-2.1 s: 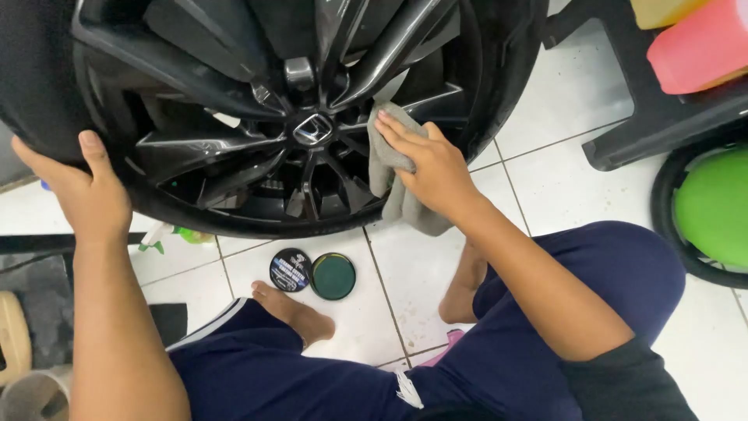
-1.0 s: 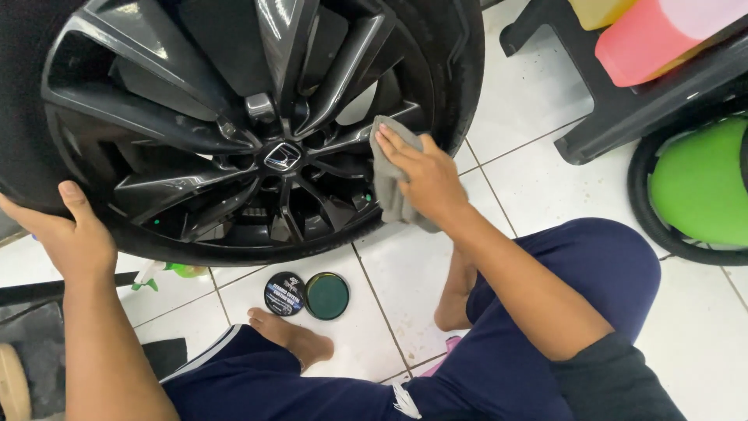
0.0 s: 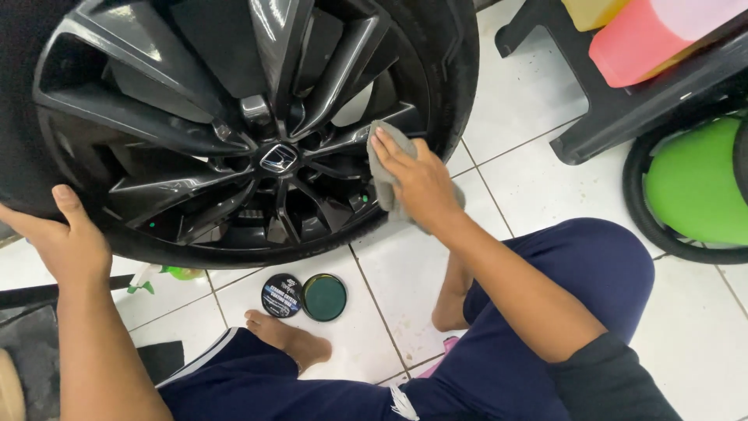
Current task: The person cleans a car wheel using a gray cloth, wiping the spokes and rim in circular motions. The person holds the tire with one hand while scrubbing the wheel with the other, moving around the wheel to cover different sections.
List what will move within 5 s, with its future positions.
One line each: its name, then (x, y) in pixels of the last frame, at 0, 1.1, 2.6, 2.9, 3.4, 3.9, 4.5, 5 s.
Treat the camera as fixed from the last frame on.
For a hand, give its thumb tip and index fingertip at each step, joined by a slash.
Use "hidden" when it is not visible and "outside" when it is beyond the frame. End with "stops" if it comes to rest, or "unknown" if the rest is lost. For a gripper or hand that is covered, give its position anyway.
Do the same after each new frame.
gray cloth: (390, 171) (407, 159) (400, 180) (410, 137) (407, 132) (408, 145) (403, 169) (411, 177)
left hand: (57, 187)/outside (57, 186)/outside (63, 189)/outside (65, 189)/outside (62, 189)/outside (62, 190)/outside (57, 190)/(3, 197) (60, 189)/(17, 192)
right hand: (398, 172)/(372, 138) (423, 156)/(386, 110) (402, 176)/(403, 129) (436, 131)/(408, 87) (435, 134)/(416, 81) (425, 148)/(423, 92) (417, 171)/(424, 119) (427, 177)/(437, 126)

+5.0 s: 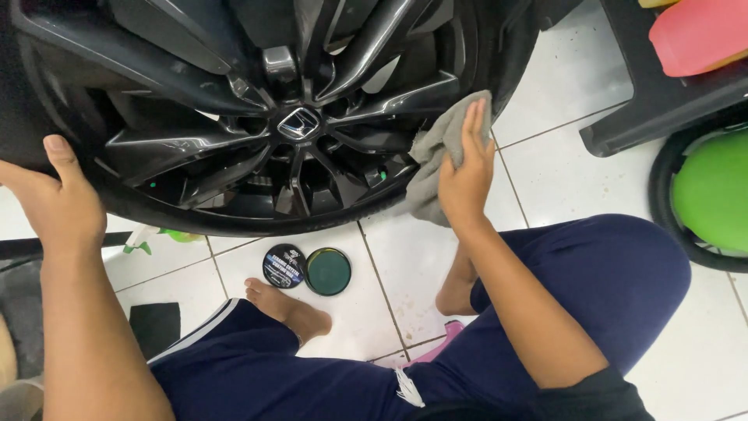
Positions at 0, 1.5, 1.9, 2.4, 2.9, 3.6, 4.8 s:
gray cloth: (439, 158) (367, 153) (361, 173) (350, 185) (389, 162) (405, 162) (426, 182)
right hand: (457, 160)/(477, 104) (387, 153)/(397, 97) (379, 174)/(355, 127) (366, 186)/(337, 155) (394, 151)/(368, 129) (411, 167)/(387, 132) (442, 150)/(435, 122)

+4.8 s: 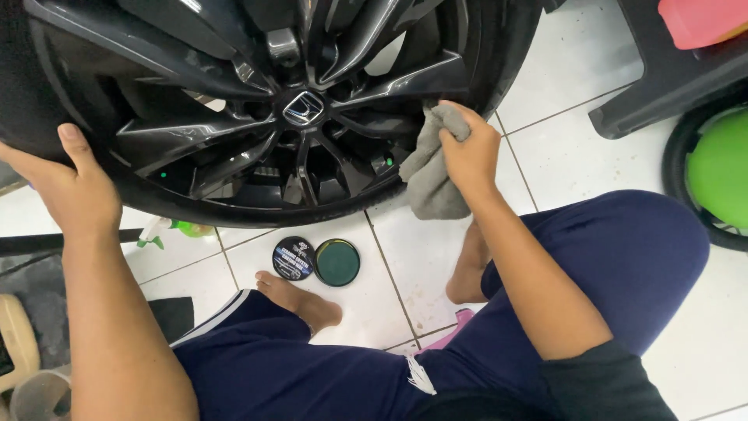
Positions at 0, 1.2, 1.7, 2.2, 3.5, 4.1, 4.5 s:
gray cloth: (432, 166) (354, 173) (365, 177) (370, 177) (414, 167) (427, 156) (429, 152)
left hand: (62, 128)/outside (65, 123)/outside (70, 125)/outside (65, 127)/outside (62, 130)/(17, 135) (60, 131)/(7, 133) (60, 135)/(2, 138)
right hand: (448, 133)/(440, 104) (368, 162)/(353, 121) (374, 163)/(361, 118) (379, 165)/(364, 119) (427, 164)/(418, 119) (437, 160)/(424, 123) (448, 152)/(427, 119)

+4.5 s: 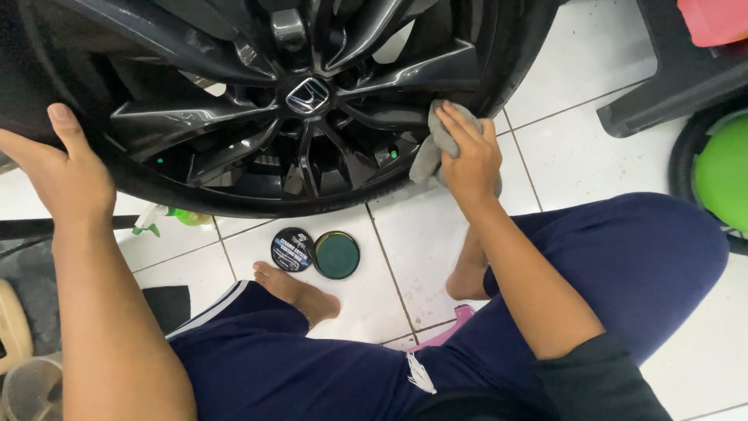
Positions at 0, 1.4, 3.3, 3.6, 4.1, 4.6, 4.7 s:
gray cloth: (437, 143) (407, 157) (441, 165) (423, 179) (408, 189) (412, 192) (411, 173)
left hand: (51, 109)/outside (70, 95)/outside unknown
right hand: (456, 143)/(437, 108) (415, 147)/(388, 139) (451, 169)/(446, 134) (436, 184)/(421, 153) (414, 189)/(395, 166) (422, 176)/(404, 154) (422, 165)/(402, 139)

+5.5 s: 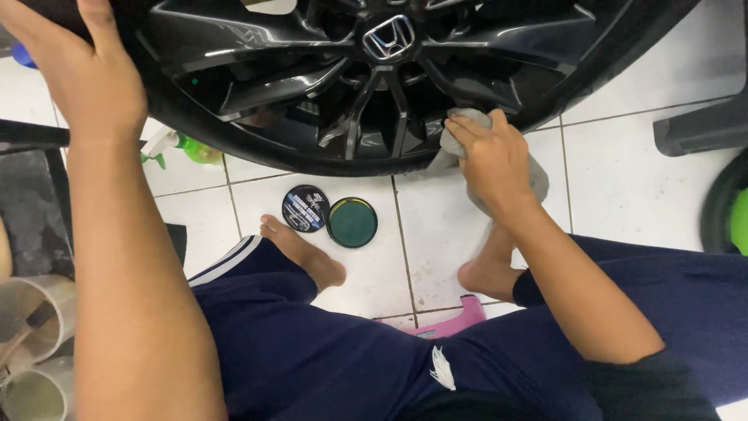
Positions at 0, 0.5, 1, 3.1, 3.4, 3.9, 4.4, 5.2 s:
gray cloth: (465, 146) (449, 123) (405, 155) (375, 163) (379, 147) (380, 164) (401, 172) (396, 141)
right hand: (471, 148)/(447, 118) (453, 122)/(422, 104) (416, 136)/(407, 98) (395, 152)/(409, 111) (387, 146)/(398, 95) (400, 175)/(380, 138) (422, 180)/(401, 141) (415, 147)/(400, 98)

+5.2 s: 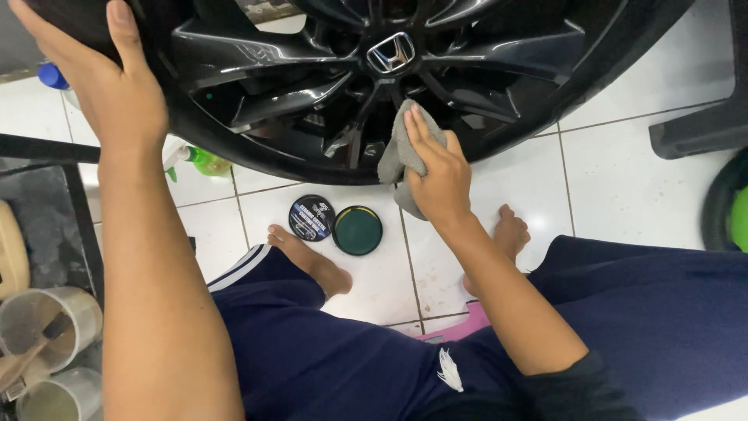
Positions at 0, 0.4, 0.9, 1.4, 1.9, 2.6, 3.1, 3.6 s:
gray cloth: (403, 154) (397, 143) (388, 129) (391, 133) (410, 175) (404, 168) (406, 182) (411, 199)
right hand: (421, 160)/(406, 115) (417, 161)/(395, 110) (408, 149)/(385, 92) (407, 152)/(390, 95) (419, 184)/(412, 138) (423, 186)/(406, 140) (418, 202)/(405, 155) (416, 209)/(400, 168)

